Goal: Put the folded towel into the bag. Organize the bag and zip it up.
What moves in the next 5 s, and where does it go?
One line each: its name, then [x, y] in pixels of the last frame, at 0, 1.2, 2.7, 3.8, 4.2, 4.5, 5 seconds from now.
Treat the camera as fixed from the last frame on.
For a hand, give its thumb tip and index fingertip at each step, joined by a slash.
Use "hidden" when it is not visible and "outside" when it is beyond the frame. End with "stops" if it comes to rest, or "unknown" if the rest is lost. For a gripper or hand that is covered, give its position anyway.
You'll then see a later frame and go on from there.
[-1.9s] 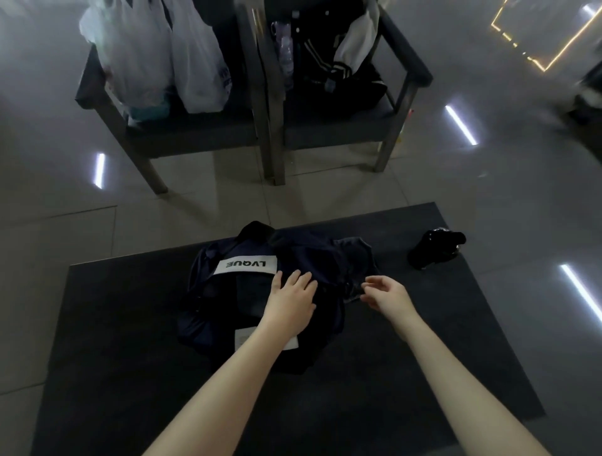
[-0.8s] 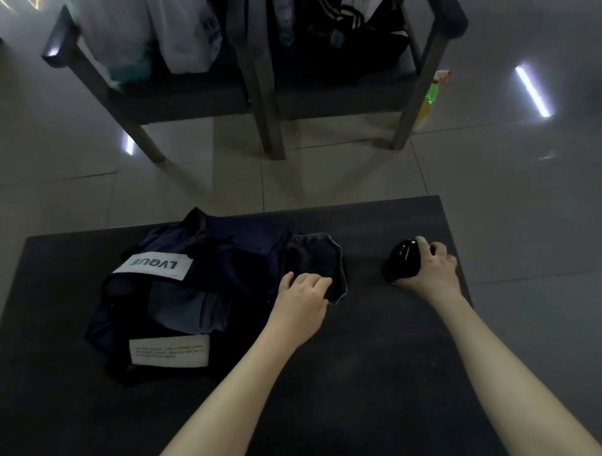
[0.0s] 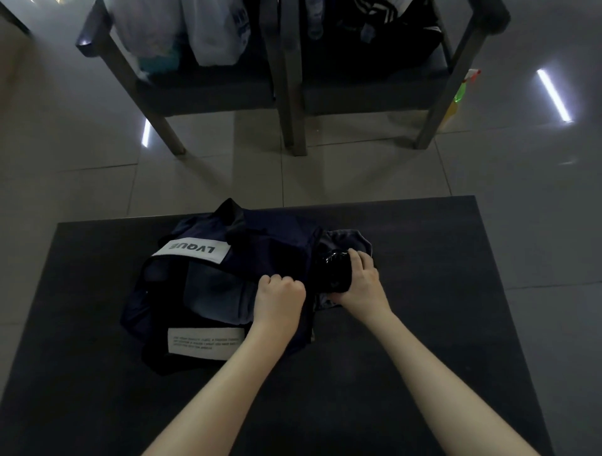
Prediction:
navy duffel bag with white labels: [235, 286] [220, 286] [234, 287] [208, 292] [228, 285] [221, 285] [181, 293]
glossy black bottle: [334, 270] [304, 273] hidden hidden hidden hidden hidden
left hand: [290, 294]/[292, 292] [287, 284]/[280, 290] [296, 284]/[292, 285] [120, 305]/[128, 295] [152, 290]/[158, 266] [145, 285]/[149, 276] [93, 277]/[87, 288]
right hand: [325, 291]/[350, 248] [292, 279]/[305, 260] [323, 276]/[305, 279] [144, 314]/[149, 285] [138, 306]/[141, 282] [127, 305]/[128, 281] [99, 305]/[101, 277]

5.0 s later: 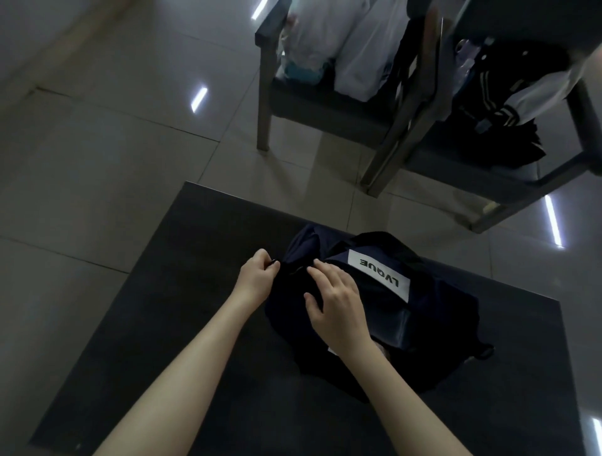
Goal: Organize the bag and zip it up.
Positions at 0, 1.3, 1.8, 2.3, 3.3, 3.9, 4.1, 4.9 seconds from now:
navy duffel bag with white labels: [372, 308] [375, 313] [376, 314] [382, 315] stops
left hand: [277, 260]/[272, 269] [268, 263]/[266, 271] [263, 261]/[262, 270] [285, 271]/[282, 252] [313, 292]/[310, 289] [361, 338]/[372, 332] [362, 331]/[370, 322] [388, 350]/[400, 326]
right hand: [307, 294]/[310, 268] [293, 284]/[295, 277] [309, 290]/[316, 291] [339, 307]/[343, 303] [388, 318]/[391, 312] [396, 326]/[399, 322] [396, 325]/[397, 324] [453, 348]/[454, 352]

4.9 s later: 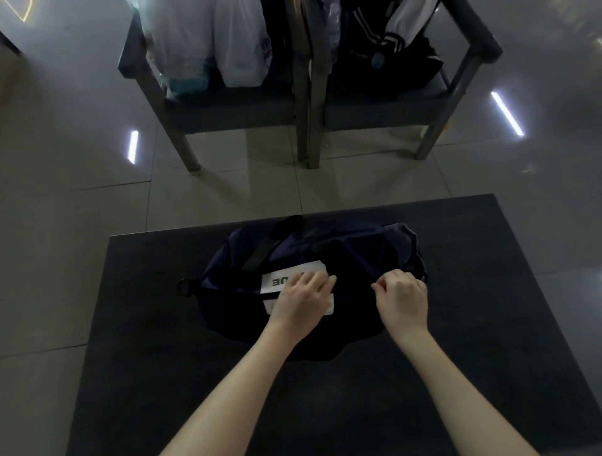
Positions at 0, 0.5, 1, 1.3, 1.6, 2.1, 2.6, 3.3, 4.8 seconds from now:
navy duffel bag with white labels: [309, 284] [308, 282] [323, 280] [309, 284] [310, 287] [337, 300] [372, 363] [418, 420] [391, 373]
left hand: [325, 311]/[327, 285] [354, 292]/[356, 292] [383, 297]/[369, 275] [399, 314]/[380, 297] [387, 305]/[377, 296] [384, 333]/[378, 321] [416, 426]/[405, 417] [444, 433]/[418, 410] [429, 394]/[426, 381]
right hand: [377, 284]/[380, 287] [401, 273]/[406, 274] [415, 264]/[415, 262] [425, 271]/[428, 262] [416, 273]/[423, 262] [410, 312]/[409, 310] [427, 419]/[435, 426] [462, 392]/[465, 380] [430, 334]/[429, 338]

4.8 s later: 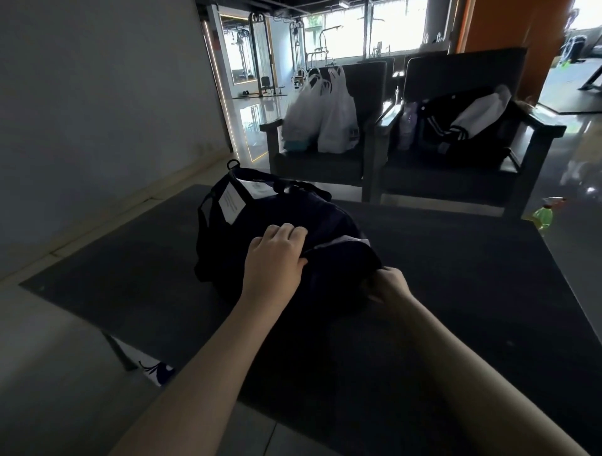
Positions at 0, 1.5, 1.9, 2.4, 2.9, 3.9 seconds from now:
navy duffel bag with white labels: [287, 240] [276, 255] [281, 258] [282, 257] [281, 255] [275, 256]
left hand: [306, 252]/[303, 223] [294, 213]/[288, 219] [316, 247]/[319, 240] [334, 238]/[332, 230] [330, 235]/[321, 236] [302, 271]/[300, 271]
right hand: [372, 282]/[365, 279] [311, 236]/[307, 246] [336, 251]/[332, 254] [340, 246]/[332, 248] [342, 248]/[342, 249] [341, 260]/[343, 250]

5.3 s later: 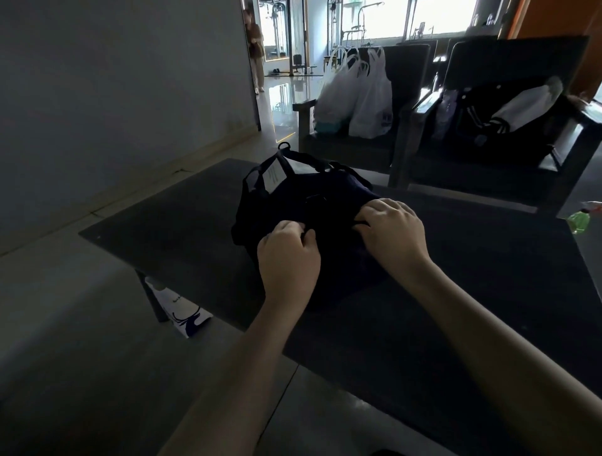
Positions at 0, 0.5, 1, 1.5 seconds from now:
left hand: [309, 226]/[307, 227] [283, 237]/[283, 252] [275, 242]/[275, 262] [280, 268]/[282, 284]
right hand: [354, 222]/[355, 216] [327, 251]/[321, 226] [312, 239]/[312, 242] [319, 223]/[319, 219]

